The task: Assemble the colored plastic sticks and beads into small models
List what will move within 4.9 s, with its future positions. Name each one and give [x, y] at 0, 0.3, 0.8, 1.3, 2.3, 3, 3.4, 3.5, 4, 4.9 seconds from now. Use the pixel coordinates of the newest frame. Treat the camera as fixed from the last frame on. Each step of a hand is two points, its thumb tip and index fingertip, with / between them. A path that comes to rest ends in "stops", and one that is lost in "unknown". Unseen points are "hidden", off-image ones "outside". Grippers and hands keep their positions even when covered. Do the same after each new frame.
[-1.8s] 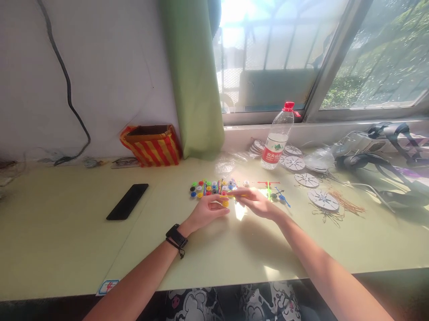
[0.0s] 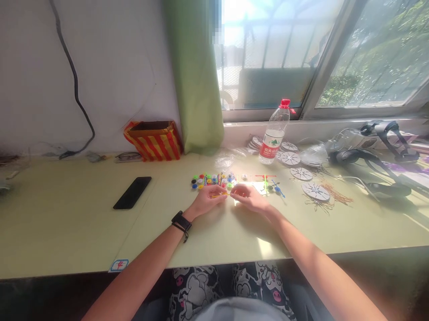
yellow bead and stick model: [224, 194] [224, 194] [223, 194] [225, 195] [223, 197] [223, 192] [221, 192] [221, 193] [224, 193] [229, 187]
right hand: [231, 195]/[232, 197] [233, 195]/[233, 197] [232, 195]/[232, 197] [233, 195]/[232, 197] [232, 196]/[232, 197] [231, 198]/[229, 194] [235, 191]/[237, 203] [236, 189]/[241, 204] [234, 190]/[230, 192] [234, 194]/[237, 198]

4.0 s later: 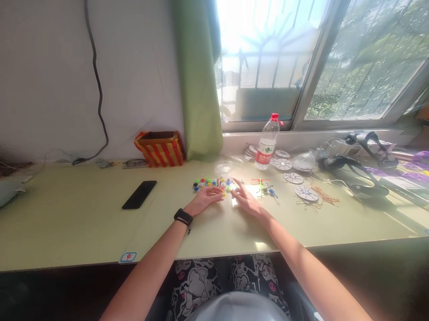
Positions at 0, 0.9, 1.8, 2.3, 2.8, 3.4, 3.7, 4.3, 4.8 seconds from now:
yellow bead and stick model: [223, 194] [227, 189] [254, 181] [254, 184] hidden hidden hidden hidden hidden
white bead and stick model: [242, 181] [242, 181] [242, 181] [242, 181] [242, 181] [242, 181] [242, 181] [242, 181] [241, 196]
left hand: [223, 195]/[224, 194] [222, 191]/[223, 191] [227, 202]/[225, 203] [227, 202]/[225, 204] [227, 202]/[225, 204] [226, 201]/[224, 204] [226, 201]/[224, 204] [226, 201]/[224, 204] [229, 202]/[227, 200]
right hand: [232, 191]/[229, 193] [232, 195]/[235, 199] [255, 185]/[257, 189] [254, 186]/[251, 186] [253, 187]/[250, 188] [249, 181]/[249, 180] [249, 184]/[247, 181] [250, 186]/[247, 185] [250, 189]/[251, 192]

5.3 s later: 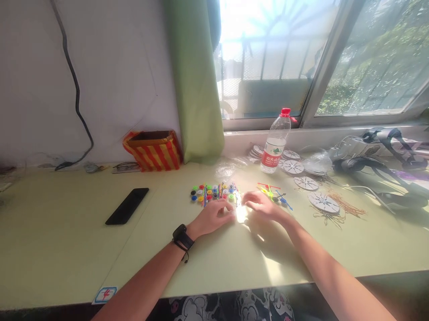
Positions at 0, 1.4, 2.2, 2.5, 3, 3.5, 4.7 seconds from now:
white bead and stick model: [237, 208] [231, 206] [231, 205] [231, 205] [229, 203] [228, 201] [233, 207]
left hand: [234, 216]/[234, 216] [234, 208]/[235, 203] [234, 209]/[233, 205] [234, 209]/[231, 208] [231, 204]/[231, 200] [229, 202]/[229, 198] [234, 211]/[231, 206]
right hand: [246, 204]/[244, 208] [236, 205]/[237, 207] [237, 208]/[237, 208] [238, 208]/[237, 208] [239, 199]/[236, 186] [240, 194]/[243, 209] [236, 206]/[243, 215]

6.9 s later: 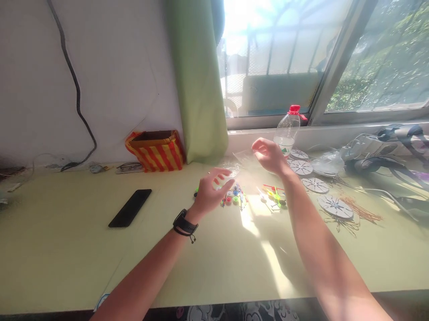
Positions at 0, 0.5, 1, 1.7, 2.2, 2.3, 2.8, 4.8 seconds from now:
clear plastic bag: [244, 160] [238, 192] [232, 196] [235, 195] [233, 193] [233, 193] [233, 193] [228, 183]
left hand: [234, 181]/[233, 175] [233, 192]/[231, 197] [232, 196]/[232, 201] [223, 191]/[223, 189] [218, 184]/[219, 183] [217, 183]/[219, 182] [222, 189]/[220, 186] [227, 192]/[235, 174]
right hand: [257, 156]/[252, 152] [248, 184]/[246, 176] [235, 205]/[236, 203] [249, 183]/[248, 182] [248, 189]/[249, 187] [248, 189]/[249, 186] [246, 190]/[249, 187] [253, 216]/[227, 192]

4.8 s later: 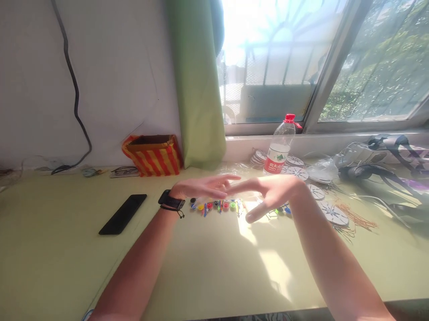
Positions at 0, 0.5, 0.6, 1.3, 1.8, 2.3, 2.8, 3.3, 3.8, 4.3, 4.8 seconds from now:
red bead and stick model: [273, 194] [273, 194] [273, 194] [271, 190] [258, 163] [239, 172] [237, 173] [221, 177] [222, 185] stops
clear plastic bag: [227, 189] [226, 189] [227, 185] [235, 187] [230, 180] [227, 178] [228, 178] [228, 176] [230, 177] [230, 181] [230, 181]
left hand: [226, 198]/[234, 180] [228, 208]/[235, 181] [228, 200]/[232, 175] [236, 204]/[245, 178] [233, 199]/[229, 177] [232, 194]/[233, 173] [234, 191]/[232, 168] [232, 192]/[230, 169] [230, 194]/[233, 165] [232, 196]/[234, 186] [231, 199]/[234, 189]
right hand: [252, 223]/[225, 198] [256, 205]/[240, 194] [264, 194]/[253, 188] [273, 192]/[270, 192] [262, 158]/[262, 157] [242, 164]/[242, 164] [238, 162]/[242, 166] [241, 174]/[239, 172] [253, 164]/[246, 168] [254, 189]/[255, 186] [256, 201]/[254, 197]

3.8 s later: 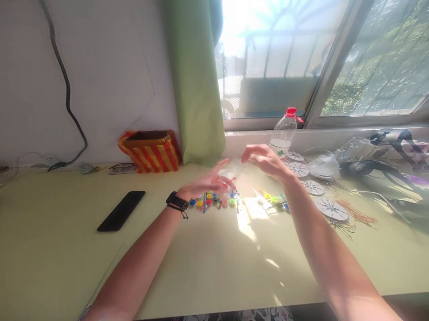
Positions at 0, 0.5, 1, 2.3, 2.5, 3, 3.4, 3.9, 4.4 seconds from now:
yellow bead and stick model: [268, 197] [268, 197] [268, 197] [268, 197] [268, 197] [264, 169] [257, 145] [242, 166] [232, 176]
white bead and stick model: [260, 202] [260, 202] [260, 200] [256, 155] hidden hidden hidden hidden hidden
red bead and stick model: [221, 181] [221, 183] [221, 183] [221, 181] [223, 178] [229, 183] [229, 183] [227, 183] [225, 180]
clear plastic bag: [229, 173] [228, 177] [229, 178] [225, 171] [219, 162] [229, 174] [229, 172] [229, 172] [225, 166]
left hand: [228, 190]/[231, 161] [230, 193]/[233, 182] [230, 195]/[233, 185] [232, 190]/[235, 180] [234, 185]/[237, 174] [238, 198]/[238, 188] [237, 198]/[237, 189] [236, 197]/[236, 186] [236, 192]/[235, 184]
right hand: [252, 160]/[245, 164] [253, 185]/[254, 182] [255, 197]/[252, 194] [255, 149]/[254, 152] [260, 179]/[260, 176] [258, 168]/[258, 164] [259, 134]/[260, 131] [244, 164]/[245, 163] [263, 173]/[265, 171]

